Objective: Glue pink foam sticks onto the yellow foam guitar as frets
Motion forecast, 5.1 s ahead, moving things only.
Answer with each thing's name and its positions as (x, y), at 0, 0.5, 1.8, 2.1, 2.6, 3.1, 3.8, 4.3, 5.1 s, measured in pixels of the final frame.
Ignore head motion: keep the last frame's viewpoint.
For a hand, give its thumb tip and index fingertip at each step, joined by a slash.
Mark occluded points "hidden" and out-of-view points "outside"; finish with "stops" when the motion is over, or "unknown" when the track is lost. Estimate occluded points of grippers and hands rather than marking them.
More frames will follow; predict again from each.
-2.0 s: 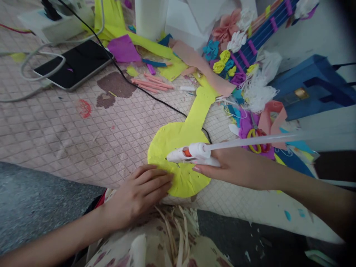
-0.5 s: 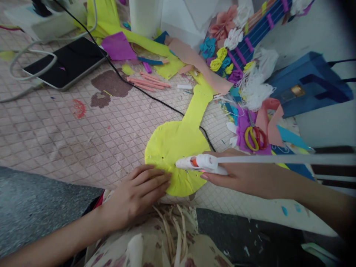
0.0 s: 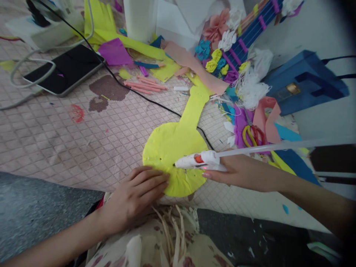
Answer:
white hot glue gun: (200, 159) (220, 171) (232, 174) (227, 176) (218, 183) (232, 170) (202, 164) (192, 167) (188, 154)
right hand: (205, 173)/(203, 172) (225, 183)/(227, 185) (237, 188)/(242, 189) (231, 187)/(229, 185) (229, 191)/(225, 190) (237, 185)/(244, 189) (208, 175)/(198, 167) (199, 175)/(200, 173) (192, 167)/(194, 167)

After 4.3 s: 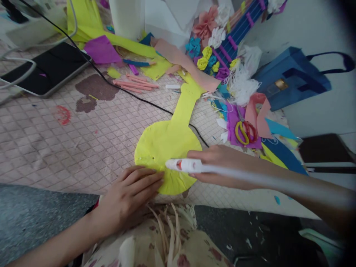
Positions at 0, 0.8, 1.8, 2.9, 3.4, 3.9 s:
white hot glue gun: (185, 165) (180, 152) (276, 87) hidden (248, 109) (248, 108)
left hand: (153, 194)/(165, 186) (153, 196)/(166, 184) (159, 200)/(172, 190) (183, 112)/(177, 104) (186, 112)/(181, 104) (180, 99)/(178, 100)
right hand: (191, 172)/(192, 170) (184, 165)/(186, 165) (271, 97)/(258, 104) unknown

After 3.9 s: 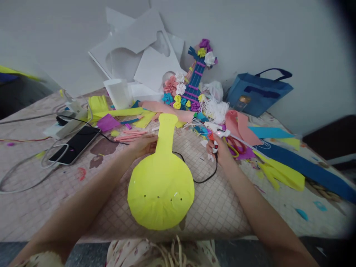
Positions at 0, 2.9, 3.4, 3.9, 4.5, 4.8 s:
white hot glue gun: (214, 131) (206, 139) (210, 134) stops
yellow foam guitar: (162, 178) hidden hidden hidden (153, 186) (157, 185)
right hand: (213, 135)/(213, 142) (200, 143)/(200, 146) (205, 139)/(205, 145) stops

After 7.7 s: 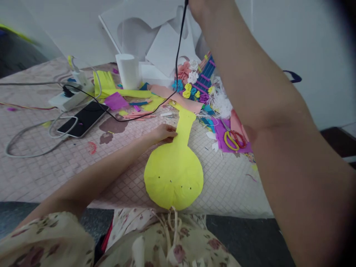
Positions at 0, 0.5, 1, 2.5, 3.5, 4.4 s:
white hot glue gun: hidden outside hidden hidden (108, 124) (108, 124)
yellow foam guitar: (175, 166) (185, 173) stops
left hand: (180, 136)/(180, 135) (162, 115)/(157, 104) (171, 78)/(175, 79) unknown

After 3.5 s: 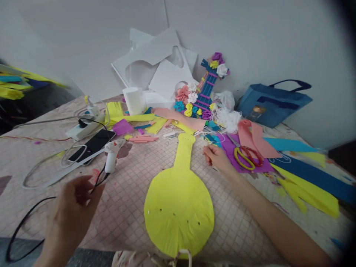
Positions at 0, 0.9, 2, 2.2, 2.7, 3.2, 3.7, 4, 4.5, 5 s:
bunch of pink foam sticks: (144, 139) (148, 139) (204, 154) (200, 159) (199, 156) (198, 156) (198, 155) (202, 154) (199, 153) (203, 147)
pink foam stick: hidden hidden hidden hidden hidden hidden (187, 153) (182, 151) (187, 157) (175, 149)
left hand: (106, 185)/(95, 177) (144, 143)/(150, 140) (200, 155)/(202, 150) (193, 150)/(194, 142) (179, 157)/(178, 154) (177, 155)/(177, 153) (186, 154)/(187, 154) (176, 150)/(175, 151) (184, 161)/(186, 161) (169, 151)/(168, 154)
right hand: (203, 148)/(204, 155) (206, 160)/(202, 161) (217, 153)/(214, 154) (216, 154)/(214, 154) (206, 157)/(206, 158) (201, 145)/(201, 147) (203, 161)/(199, 160) (208, 156)/(208, 157) (202, 158)/(202, 159) (206, 154)/(208, 154)

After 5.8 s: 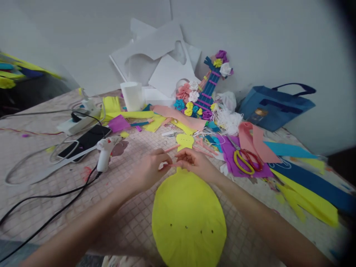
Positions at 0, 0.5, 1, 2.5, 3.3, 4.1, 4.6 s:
white hot glue gun: (106, 148) (107, 149) (118, 148) (232, 149) stops
pink foam stick: (174, 165) (82, 189) (76, 172) (187, 142) (187, 147) stops
left hand: (170, 166)/(172, 168) (85, 200)/(87, 195) (75, 185)/(84, 177) (185, 144)/(183, 145) (169, 154)/(170, 151) (183, 147)/(183, 148) (182, 145)/(183, 146)
right hand: (179, 161)/(177, 158) (98, 168)/(112, 160) (112, 154)/(117, 152) (232, 156)/(224, 154) (227, 154)/(220, 152) stops

